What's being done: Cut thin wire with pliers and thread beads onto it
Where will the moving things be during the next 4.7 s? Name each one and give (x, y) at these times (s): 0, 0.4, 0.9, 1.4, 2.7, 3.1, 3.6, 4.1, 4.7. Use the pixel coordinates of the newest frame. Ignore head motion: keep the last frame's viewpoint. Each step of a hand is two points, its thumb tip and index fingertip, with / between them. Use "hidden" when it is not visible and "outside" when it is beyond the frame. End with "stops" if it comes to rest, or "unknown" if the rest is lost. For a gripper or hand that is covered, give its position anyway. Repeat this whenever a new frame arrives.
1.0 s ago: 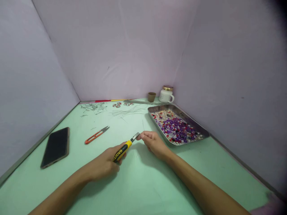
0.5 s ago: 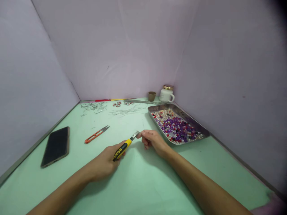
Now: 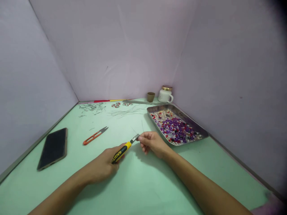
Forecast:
thin wire piece: (134, 131) (130, 127) (133, 130) (129, 128) (133, 124) (132, 126) (131, 129) (133, 130) (133, 131)
left hand: (117, 166)/(124, 160) (117, 172)/(125, 160) (115, 174)/(125, 160) (113, 169)/(127, 160) (109, 169)/(124, 142) (117, 167)/(127, 159) (117, 170)/(124, 163) (117, 168)/(128, 159) (117, 169)/(125, 164)

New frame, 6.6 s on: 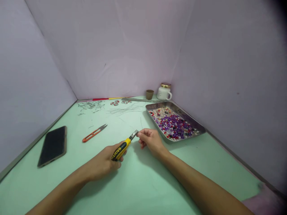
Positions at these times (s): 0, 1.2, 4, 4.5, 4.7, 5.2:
left hand: (118, 166)/(124, 157) (110, 171)/(122, 165) (120, 160)/(127, 142) (115, 159)/(126, 142) (115, 162)/(129, 146) (119, 162)/(131, 151)
right hand: (137, 134)/(139, 137) (139, 134)/(139, 138) (138, 132)/(137, 137) (136, 138)/(138, 141) stops

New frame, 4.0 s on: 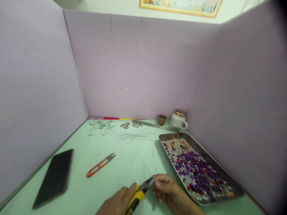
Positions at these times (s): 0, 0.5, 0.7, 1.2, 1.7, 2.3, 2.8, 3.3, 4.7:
yellow and black pliers: (138, 196) (136, 200) (137, 203) (138, 203) (136, 199) (138, 201) (139, 202) (141, 213) hidden
thin wire piece: (146, 167) (147, 173) (147, 175) (147, 177) (145, 169) (145, 168) (145, 168) (153, 180) (144, 167)
left hand: outside/(137, 185) outside/(140, 192) outside/(143, 202) outside/(147, 214) outside/(143, 195) outside/(146, 200) outside/(149, 212) outside unknown
right hand: (155, 182)/(154, 188) (152, 191)/(154, 193) (150, 190)/(154, 195) (152, 190)/(154, 192) (152, 188)/(154, 191) (153, 188)/(154, 190) (153, 188)/(155, 190) (159, 192)/(159, 192) (155, 186)/(155, 191)

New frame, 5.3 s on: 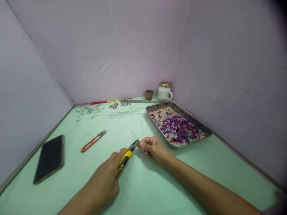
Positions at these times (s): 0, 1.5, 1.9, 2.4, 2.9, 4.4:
yellow and black pliers: (126, 156) (123, 155) (123, 153) (123, 153) (121, 162) (119, 152)
thin wire piece: (130, 130) (130, 128) (132, 130) (132, 129) (136, 136) hidden
left hand: (116, 175)/(128, 150) (115, 177)/(127, 162) (112, 173)/(125, 150) (111, 173)/(125, 150) (114, 188)/(125, 178) (112, 171)/(121, 163)

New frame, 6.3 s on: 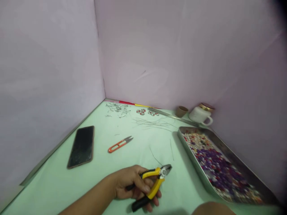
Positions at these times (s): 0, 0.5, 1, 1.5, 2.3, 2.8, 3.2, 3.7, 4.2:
yellow and black pliers: (155, 180) (157, 184) (149, 160) (144, 151) stops
thin wire piece: (154, 156) (154, 156) (156, 157) (158, 158) (157, 162) (160, 151) (164, 152) (159, 148) (159, 148)
left hand: (152, 195)/(156, 187) (151, 199)/(163, 188) (148, 174)/(154, 160) (145, 162)/(148, 147) (144, 163)/(147, 147) (144, 162)/(147, 147) (144, 162)/(146, 146) (145, 161)/(147, 148) (146, 161)/(148, 149)

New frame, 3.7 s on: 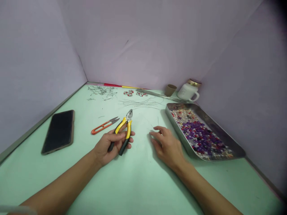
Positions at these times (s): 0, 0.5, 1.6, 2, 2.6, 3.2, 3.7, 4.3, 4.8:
yellow and black pliers: (125, 126) (125, 127) (126, 128) (127, 129) (131, 134) (137, 142) (135, 141) (140, 143) (140, 142)
thin wire piece: (147, 122) (147, 122) (147, 122) (139, 119) (148, 137) (153, 136) (152, 136) (155, 138) (158, 139)
left hand: (126, 136)/(130, 125) (127, 136)/(131, 126) (128, 138)/(131, 131) (129, 140)/(132, 133) (133, 148)/(138, 137) (133, 156)/(140, 138) (131, 153)/(137, 137) (137, 155)/(142, 138) (137, 153)/(141, 136)
right hand: (156, 140)/(150, 134) (145, 151)/(137, 149) (144, 111)/(143, 112) (144, 122)/(145, 124) (155, 142)/(154, 147) (159, 141)/(160, 144) (158, 141)/(158, 144) (159, 142)/(159, 143) (163, 147)/(161, 148)

